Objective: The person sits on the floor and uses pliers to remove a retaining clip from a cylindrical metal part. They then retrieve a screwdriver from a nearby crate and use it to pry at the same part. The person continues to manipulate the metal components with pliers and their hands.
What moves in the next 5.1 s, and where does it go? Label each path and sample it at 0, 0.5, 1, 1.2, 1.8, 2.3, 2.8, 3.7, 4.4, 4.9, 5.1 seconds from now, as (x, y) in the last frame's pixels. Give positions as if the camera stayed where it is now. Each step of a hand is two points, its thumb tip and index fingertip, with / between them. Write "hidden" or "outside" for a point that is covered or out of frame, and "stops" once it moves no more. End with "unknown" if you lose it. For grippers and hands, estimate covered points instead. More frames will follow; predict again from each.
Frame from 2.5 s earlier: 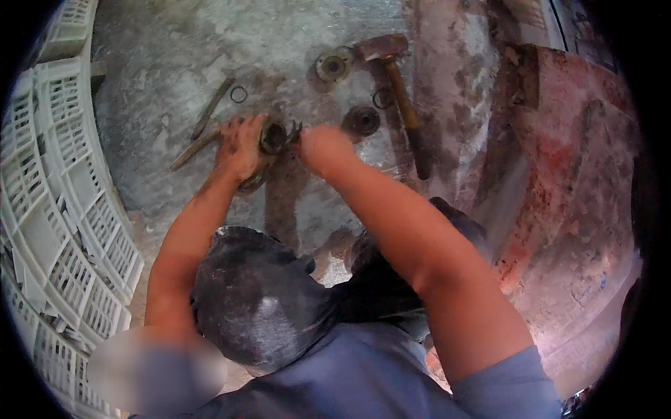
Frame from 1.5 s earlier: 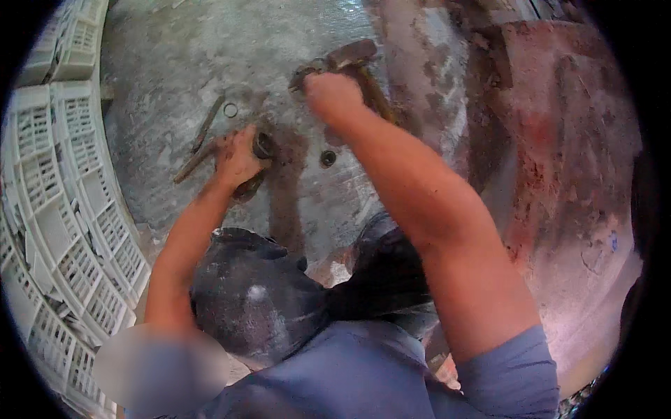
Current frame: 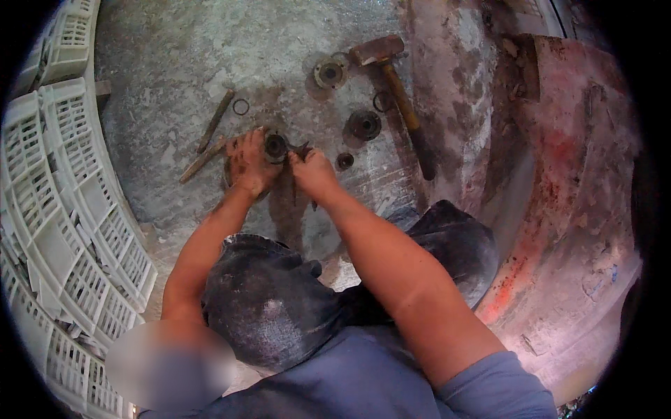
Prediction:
dark metal pliers: (301, 163) (301, 162) (301, 164) (301, 164) (301, 164) (300, 164) (305, 157) (308, 156) (311, 155) (308, 151) (308, 150)
right hand: (287, 155)/(300, 164) (291, 156)/(298, 164) (292, 155)/(298, 164) (289, 155)/(294, 165) (290, 155)/(293, 166) (289, 155)/(293, 165) (292, 149)/(305, 156) (295, 151)/(304, 153) (292, 148)/(297, 149) (293, 140)/(311, 142) (295, 141)/(314, 143)

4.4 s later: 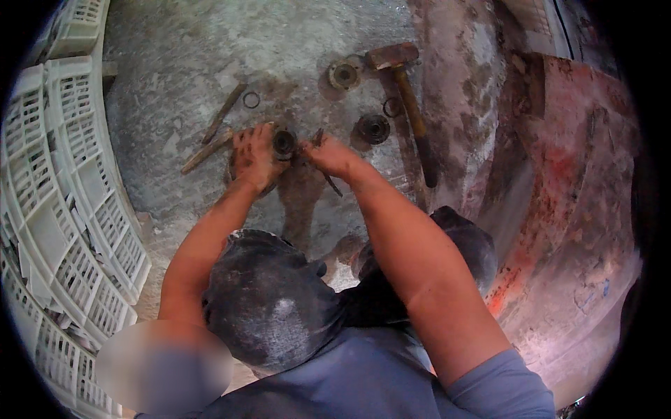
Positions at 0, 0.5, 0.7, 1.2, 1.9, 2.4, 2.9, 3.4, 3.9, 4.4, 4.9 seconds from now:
dark metal pliers: (317, 155) (314, 150) (314, 149) (306, 137) (305, 135) (305, 131) (306, 131) (306, 131) (315, 135) (314, 133) (303, 129)
right hand: (299, 146)/(302, 148) (300, 138)/(317, 142) (303, 139)/(321, 142) (296, 137)/(314, 137) (298, 131)/(313, 133) (303, 129)/(316, 131) (298, 130)/(316, 131) (297, 133)/(315, 135) (307, 131)/(321, 137) (306, 126)/(319, 134) (302, 129)/(312, 131)

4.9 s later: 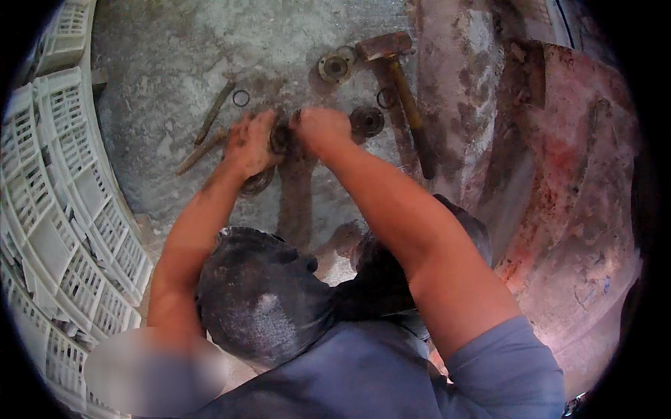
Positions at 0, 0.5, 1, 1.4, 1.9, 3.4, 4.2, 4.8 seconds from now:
dark metal pliers: (298, 124) (301, 131) (299, 139) (299, 140) (307, 155) (306, 162) stops
right hand: (296, 125)/(307, 126) (295, 133)/(309, 134) (294, 134)/(310, 137) (293, 137)/(306, 144) (288, 147)/(294, 159) stops

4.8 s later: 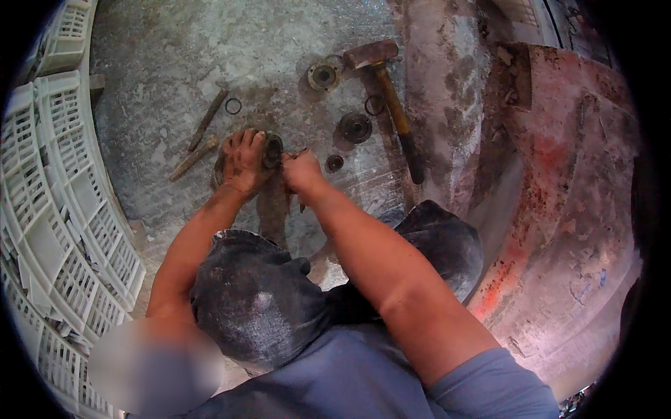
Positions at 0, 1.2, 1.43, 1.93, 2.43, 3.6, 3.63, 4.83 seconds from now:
dark metal pliers: (294, 168) (294, 167) (293, 170) (306, 161) (301, 156) stops
left hand: (270, 163)/(263, 133) (268, 161)/(263, 135) (269, 161)/(262, 131) (275, 154)/(257, 123) (267, 155)/(250, 123) (272, 164)/(260, 126) (273, 164)/(261, 126) (276, 162)/(267, 130)
right hand: (280, 156)/(285, 166) (282, 153)/(286, 162) (282, 157)/(283, 170) (292, 157)/(297, 149) (300, 146)/(293, 150) (286, 158)/(284, 161) (287, 158)/(285, 161) (290, 161)/(294, 164)

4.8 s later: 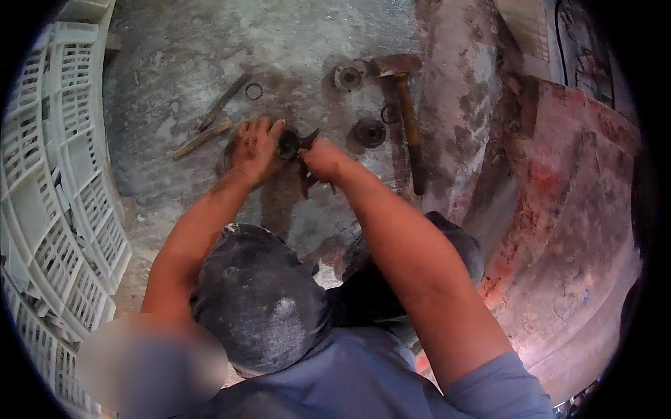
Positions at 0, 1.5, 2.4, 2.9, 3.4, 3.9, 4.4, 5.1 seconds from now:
right hand: (299, 157)/(301, 160) (303, 158)/(302, 161) (304, 155)/(303, 160) (300, 159)/(300, 159) (299, 163)/(297, 170) (298, 160)/(302, 168) (300, 185)/(303, 177) (296, 166)/(294, 169)

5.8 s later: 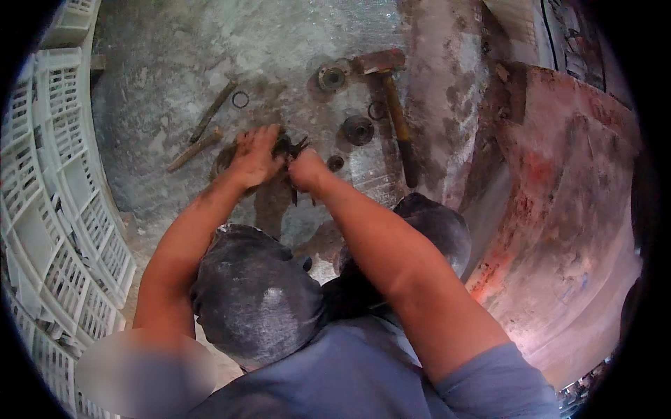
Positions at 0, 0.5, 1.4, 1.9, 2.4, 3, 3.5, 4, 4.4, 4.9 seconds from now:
cylindrical metal housing: (278, 149) (272, 151) (269, 144) (267, 145) (269, 152) (244, 160) (244, 160) hidden hidden hidden
dark metal pliers: (297, 158) (292, 141) (307, 162) (305, 164) (307, 174) (307, 179) hidden hidden hidden hidden
left hand: (278, 161)/(274, 125) (276, 160)/(267, 124) (278, 152)/(262, 115) (280, 152)/(261, 117) (275, 172)/(265, 124) (176, 266)/(153, 239) unknown
right hand: (283, 161)/(288, 165) (297, 161)/(298, 158) (304, 170)/(309, 166) (303, 170)/(310, 166) (302, 186)/(306, 182) (418, 244)/(411, 246) (415, 363)/(409, 362) unknown

